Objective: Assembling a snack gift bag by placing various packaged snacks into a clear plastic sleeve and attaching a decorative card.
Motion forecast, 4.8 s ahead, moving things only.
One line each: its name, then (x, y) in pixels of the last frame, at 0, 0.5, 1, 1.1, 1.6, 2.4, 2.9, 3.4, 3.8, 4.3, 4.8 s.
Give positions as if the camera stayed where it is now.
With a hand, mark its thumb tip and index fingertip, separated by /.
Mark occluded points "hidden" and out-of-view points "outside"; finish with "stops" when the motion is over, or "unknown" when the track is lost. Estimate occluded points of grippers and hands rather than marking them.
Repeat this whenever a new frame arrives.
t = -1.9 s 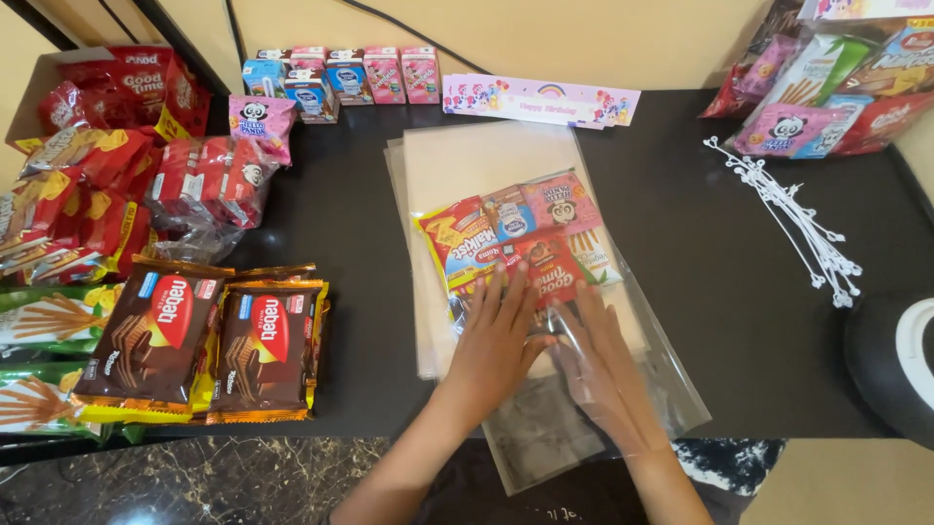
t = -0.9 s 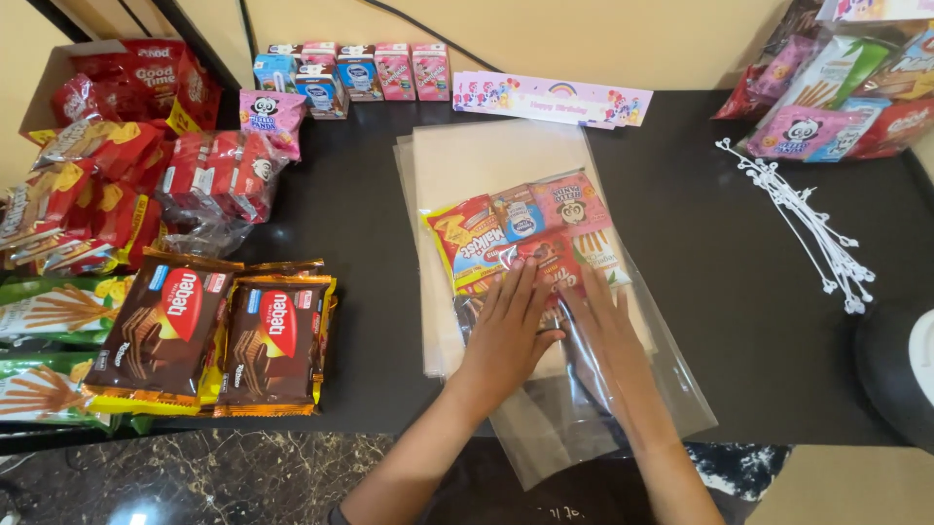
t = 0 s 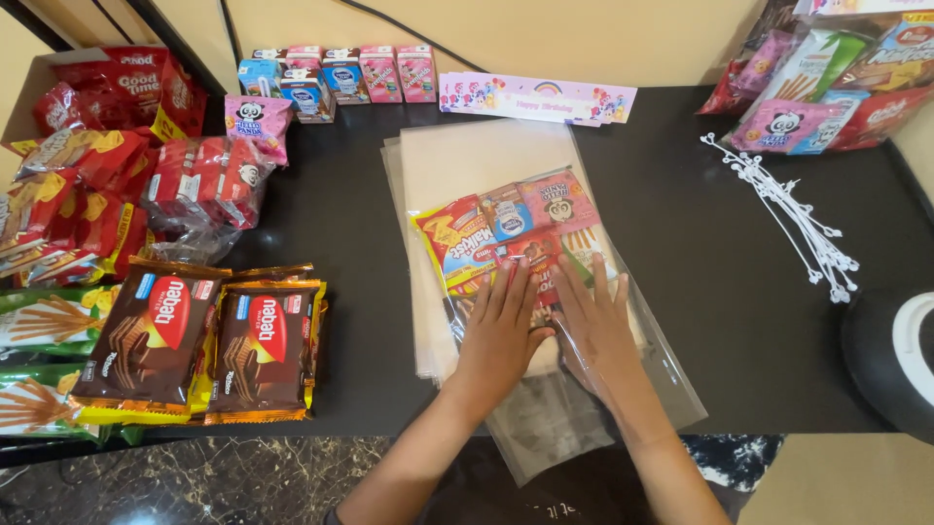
clear plastic bag filled with snacks: (549, 308) (549, 308) (549, 308) (549, 308) (549, 308) (549, 308) (546, 309) (536, 301) (542, 265) (565, 277) (586, 306)
left hand: (558, 332)/(537, 276) (552, 331)/(536, 276) (553, 332)/(535, 278) (552, 331)/(536, 278) (552, 331)/(536, 277) (506, 360)/(484, 314) (485, 388)/(450, 337) (475, 380)/(476, 350) (447, 297)/(425, 276) (423, 214)/(396, 198) (452, 264)/(409, 231)
right hand: (555, 311)/(550, 267) (572, 357)/(563, 306) (562, 359)/(573, 304) (565, 357)/(569, 308) (582, 372)/(585, 321) (752, 398)/(739, 380) (651, 319)/(652, 308) (657, 313)/(653, 296) (687, 237)/(700, 204) (754, 204)/(782, 184) (789, 257)/(808, 241)

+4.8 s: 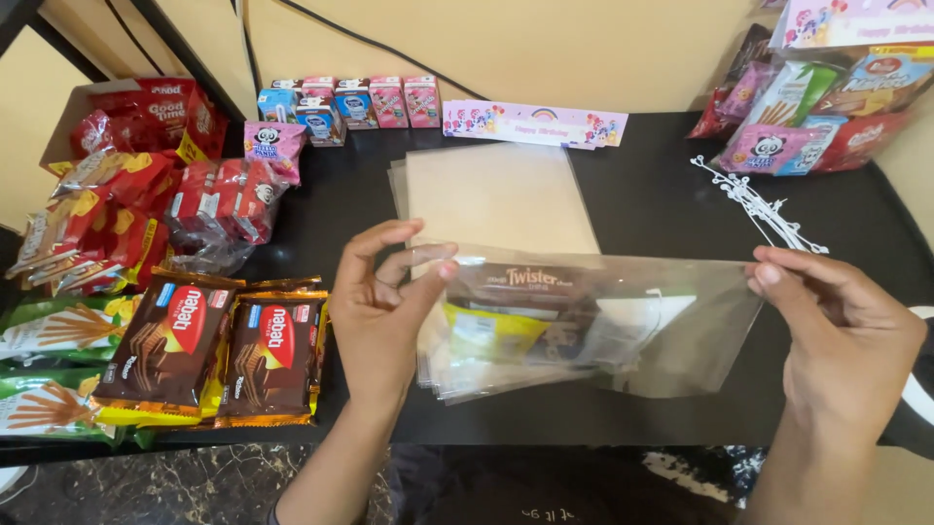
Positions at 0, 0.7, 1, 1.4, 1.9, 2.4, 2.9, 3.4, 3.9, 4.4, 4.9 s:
clear plastic bag filled with snacks: (569, 306) (570, 300) (574, 298) (575, 300) (576, 297) (577, 297) (578, 290) (569, 304) (548, 273) (543, 272) (533, 271)
left hand: (447, 268)/(408, 237) (452, 231)/(444, 223) (442, 211)/(445, 208) (442, 217)/(440, 226) (446, 205)/(447, 209) (448, 207)/(449, 193) (495, 117)/(496, 109) (523, 122)/(530, 76) (589, 399)/(563, 388) (510, 384)/(521, 378) (474, 385)/(493, 375)
right hand: (760, 264)/(777, 249) (773, 246)/(792, 242) (791, 233)/(804, 234) (785, 242)/(784, 221) (784, 245)/(782, 236) (780, 250)/(784, 241) (744, 408)/(714, 394) (629, 402)/(630, 392) (580, 424)/(583, 399) (672, 254)/(660, 233) unknown

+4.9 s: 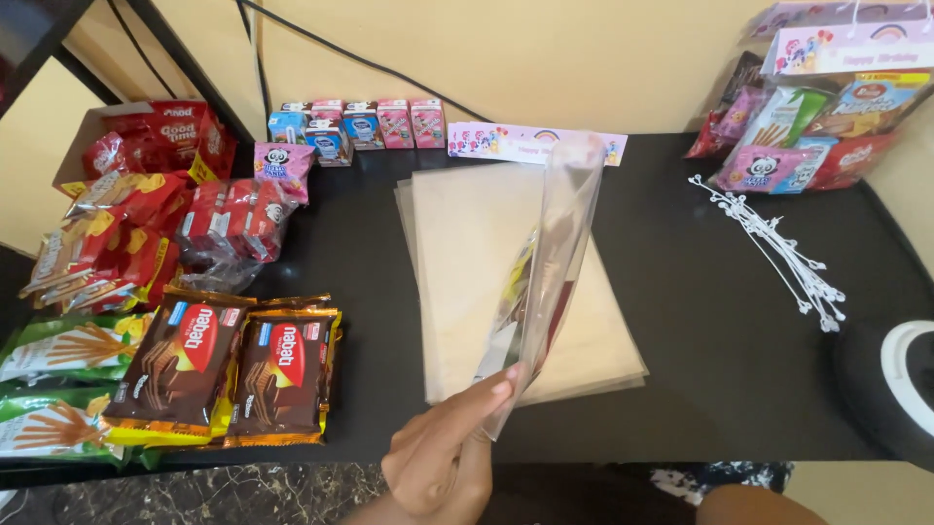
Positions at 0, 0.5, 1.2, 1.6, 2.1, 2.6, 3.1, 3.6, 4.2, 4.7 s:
clear plastic bag filled with snacks: (543, 284) (528, 294) (508, 285) (489, 272) (575, 284) (611, 207) (594, 255) (574, 303) stops
left hand: (488, 395)/(508, 386) (479, 395)/(490, 388) (443, 391)/(448, 379) (377, 311)/(371, 288) (443, 219)/(447, 206) (512, 128)/(500, 139) (480, 260)/(485, 265) (473, 387)/(483, 384) (479, 387)/(484, 385) (485, 424)/(511, 383)

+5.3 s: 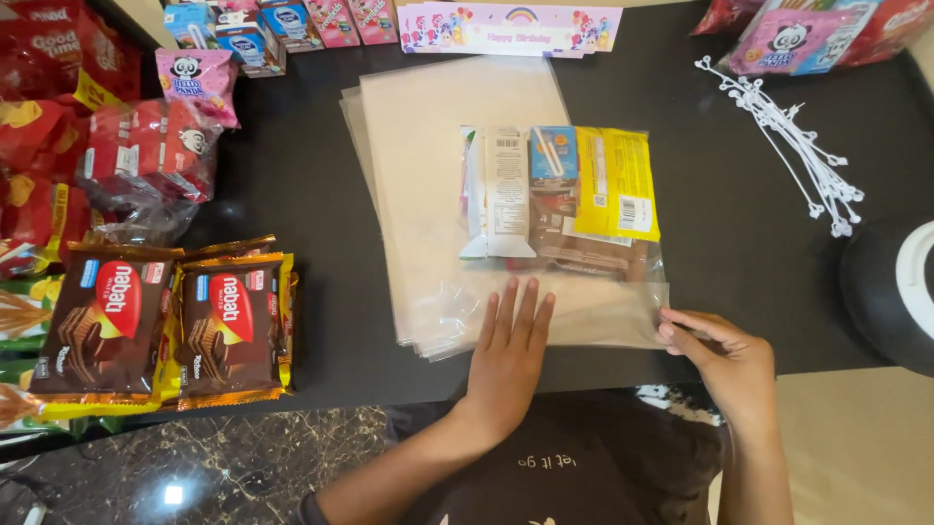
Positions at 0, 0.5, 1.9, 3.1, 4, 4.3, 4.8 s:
left hand: (527, 329)/(552, 297) (534, 327)/(555, 295) (441, 302)/(461, 297) (446, 284)/(454, 277) (449, 284)/(446, 279) (450, 283)/(449, 278) (465, 288)/(478, 268)
right hand: (665, 328)/(665, 311) (598, 354)/(605, 331) (672, 315)/(667, 308) (666, 296)/(682, 286) (640, 302)/(637, 301) (562, 308)/(559, 288) (570, 387)/(587, 326)

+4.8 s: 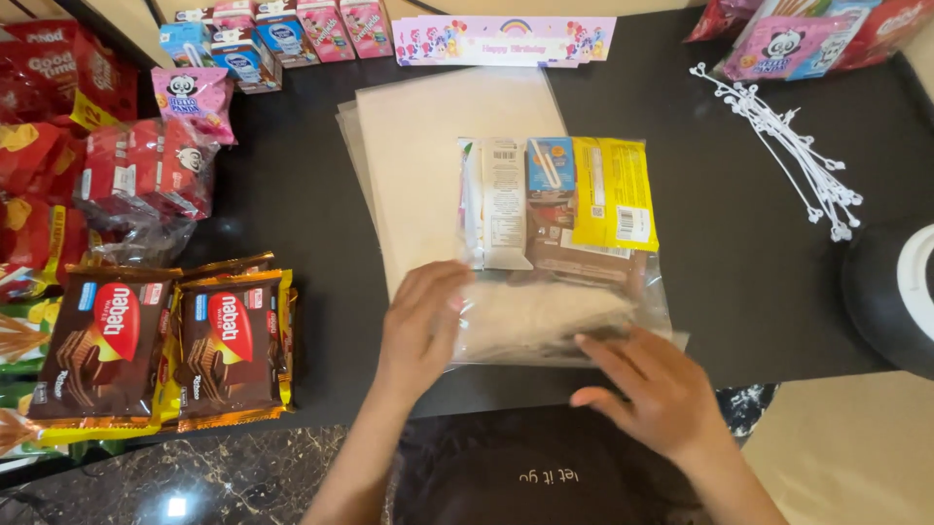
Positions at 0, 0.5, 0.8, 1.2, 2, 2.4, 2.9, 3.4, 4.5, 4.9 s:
clear plastic bag filled with snacks: (559, 236) (559, 248) (558, 250) (556, 254) (554, 268) (556, 260) (557, 254) stops
left hand: (460, 302)/(473, 280) (527, 370)/(538, 313) (524, 369)/(538, 311) (518, 365)/(537, 315) (429, 375)/(465, 358) (459, 365)/(467, 355) (456, 344)/(455, 345) (457, 337)/(450, 338) (458, 323)/(454, 321) (454, 320)/(455, 314)
right hand: (569, 398)/(584, 336) (592, 394)/(577, 308) (589, 396)/(575, 309) (613, 407)/(598, 327) (655, 415)/(640, 380) (653, 393)/(641, 382) (654, 370)/(654, 380) (643, 360)/(660, 365) (643, 338)/(664, 343) (640, 335)/(658, 336)

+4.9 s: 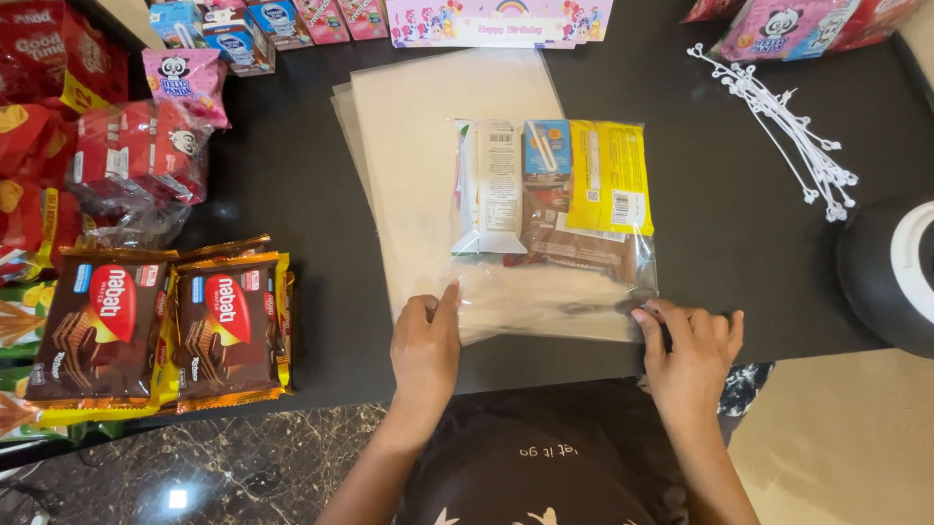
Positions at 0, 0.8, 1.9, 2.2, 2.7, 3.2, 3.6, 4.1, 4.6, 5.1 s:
left hand: (451, 299)/(452, 293) (451, 322)/(464, 300) (477, 316)/(473, 293) (455, 319)/(468, 297) (440, 305)/(460, 298) (439, 301)/(459, 298) (440, 302)/(452, 296) (444, 314)/(452, 306) (436, 313)/(449, 312) (425, 312)/(449, 311)
right hand: (636, 313)/(655, 314) (636, 346)/(648, 305) (649, 329)/(650, 308) (653, 323)/(650, 307) (659, 314)/(651, 305) (667, 317)/(658, 308) (664, 303)/(653, 305) (671, 320)/(652, 312) (663, 317)/(653, 302) (661, 318)/(652, 301)

